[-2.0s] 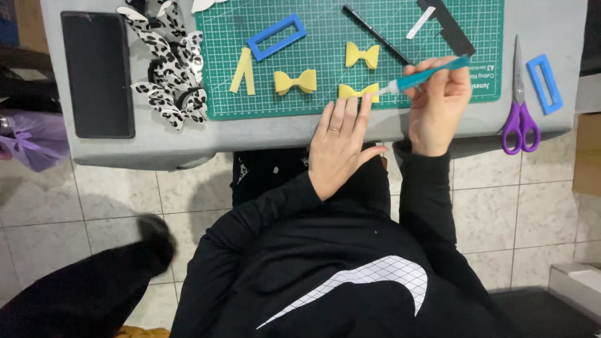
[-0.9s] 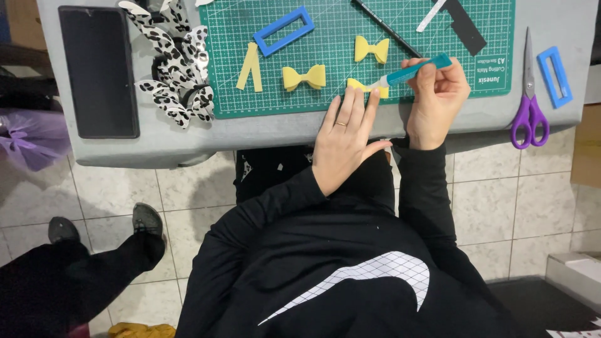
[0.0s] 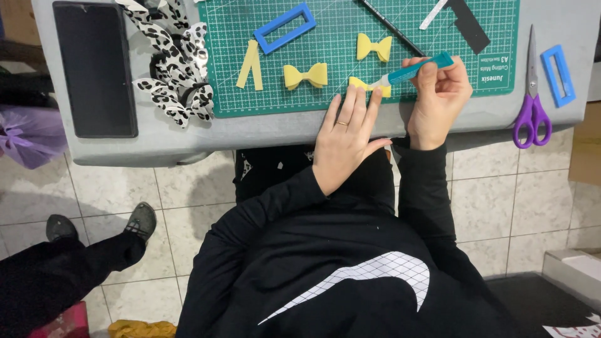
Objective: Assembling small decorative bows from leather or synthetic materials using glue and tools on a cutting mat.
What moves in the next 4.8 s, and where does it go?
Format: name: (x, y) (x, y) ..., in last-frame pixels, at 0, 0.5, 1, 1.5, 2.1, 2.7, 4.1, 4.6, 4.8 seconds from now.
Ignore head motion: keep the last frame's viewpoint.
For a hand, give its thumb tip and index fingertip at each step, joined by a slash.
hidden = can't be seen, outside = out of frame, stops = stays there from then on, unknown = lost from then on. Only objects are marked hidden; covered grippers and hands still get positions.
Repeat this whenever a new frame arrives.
teal glue tube: (416, 70) (416, 71) (417, 71) (420, 73) (445, 74) (485, 65) (491, 58) stops
flat yellow bow base: (370, 87) (370, 87) (370, 87) (370, 87) (370, 87) (372, 88) (392, 83) (397, 77) (391, 77)
yellow looped bow piece: (374, 48) (374, 48) (374, 48) (374, 48) (374, 48) (374, 48) (375, 81) stops
left hand: (391, 142)/(376, 90) (389, 142)/(376, 91) (389, 141)/(378, 91) (385, 144)/(383, 92) (378, 154)/(379, 105) (351, 93)/(366, 67) (370, 79)/(371, 73) (372, 74)/(364, 39) (371, 87)/(372, 58)
right hand: (429, 62)/(426, 65) (429, 64)/(426, 67) (429, 64)/(427, 67) (432, 65)/(431, 69) (448, 66)/(457, 66) (495, 43)/(519, 21) (408, 91)/(398, 82) (395, 91)/(405, 76) (392, 88)/(401, 72)

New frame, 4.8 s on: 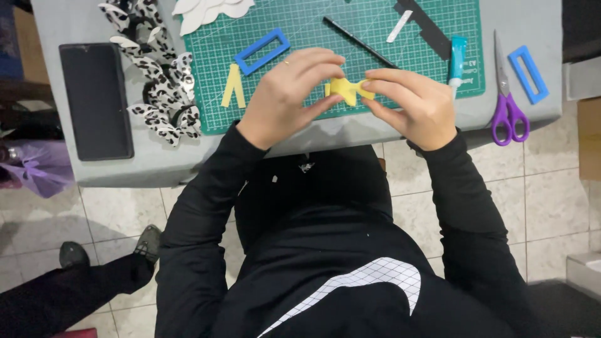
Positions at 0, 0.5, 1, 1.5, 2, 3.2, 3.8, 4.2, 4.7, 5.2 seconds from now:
flat yellow bow base: (355, 88) (343, 93) (341, 93) (339, 95) (339, 95) (343, 91) stops
left hand: (342, 98)/(338, 72) (334, 99)/(329, 87) (332, 100)/(328, 93) (329, 99)/(330, 94) (326, 100)/(329, 93) (332, 112)/(336, 87) (337, 126)/(339, 88) stops
right hand: (365, 97)/(369, 83) (353, 101)/(354, 87) (351, 102)/(347, 89) (349, 103)/(346, 91) (348, 103)/(348, 94) (347, 118)/(347, 93) (341, 130)/(346, 94) stops

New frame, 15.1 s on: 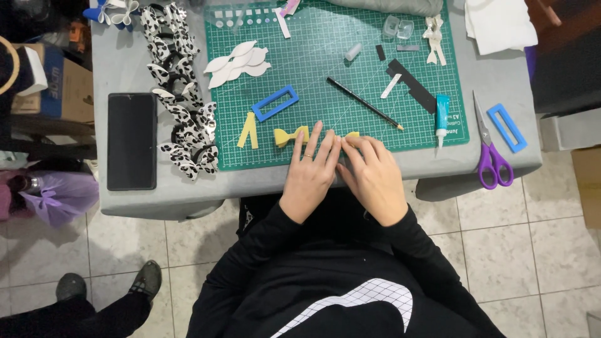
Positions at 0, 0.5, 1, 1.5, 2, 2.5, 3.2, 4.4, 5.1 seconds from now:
flat yellow bow base: (342, 138) (342, 138) (341, 139) (339, 142) (339, 141) (338, 142) (340, 140) (348, 143) (282, 158)
yellow looped bow piece: (342, 137) (342, 137) (341, 138) (339, 141) (339, 141) (338, 141) (340, 139) (348, 142) (281, 154)
left hand: (330, 163)/(336, 137) (329, 163)/(336, 136) (331, 162)/(336, 136) (332, 161)/(333, 139) (332, 164)/(335, 139) (330, 163)/(333, 139) (333, 163)/(336, 140) (343, 152)/(345, 133) (284, 163)/(283, 151)
right hand: (341, 167)/(343, 139) (340, 167)/(343, 140) (341, 162)/(342, 143) (345, 163)/(342, 142) (344, 163)/(342, 141) (344, 160)/(342, 143) (342, 162)/(343, 142) (353, 153)/(363, 123) (317, 144)/(316, 122)

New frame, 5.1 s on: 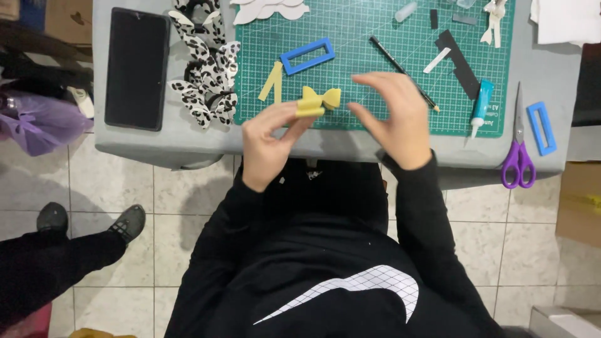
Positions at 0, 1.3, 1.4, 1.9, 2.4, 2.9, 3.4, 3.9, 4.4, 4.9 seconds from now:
flat yellow bow base: (310, 113) (395, 84) (394, 83) (392, 83) (395, 93) (394, 91) (391, 89) (392, 90) (356, 103) (277, 99)
yellow looped bow piece: (310, 108) (390, 88) (389, 87) (387, 86) (392, 96) (391, 94) (389, 93) (390, 93) (353, 107) (275, 103)
layered yellow bow: (321, 99) (408, 83) (407, 81) (403, 77) (402, 83) (400, 81) (398, 79) (397, 81) (359, 96) (281, 91)
left hand: (311, 119)/(314, 105) (381, 98)/(389, 87) (381, 96)/(387, 85) (379, 96)/(381, 81) (382, 104)/(383, 91) (384, 102)/(385, 89) (379, 99)/(378, 86) (377, 103)/(374, 87) (345, 115)/(348, 96) (280, 110)/(288, 99)
right hand: (351, 104)/(359, 77) (407, 92)/(402, 67) (402, 89)/(405, 67) (400, 99)/(416, 86) (396, 98)/(418, 84) (394, 97)/(416, 86) (400, 101)/(436, 57) (385, 97)/(405, 76) (364, 100)/(373, 75) (278, 80)/(273, 78)

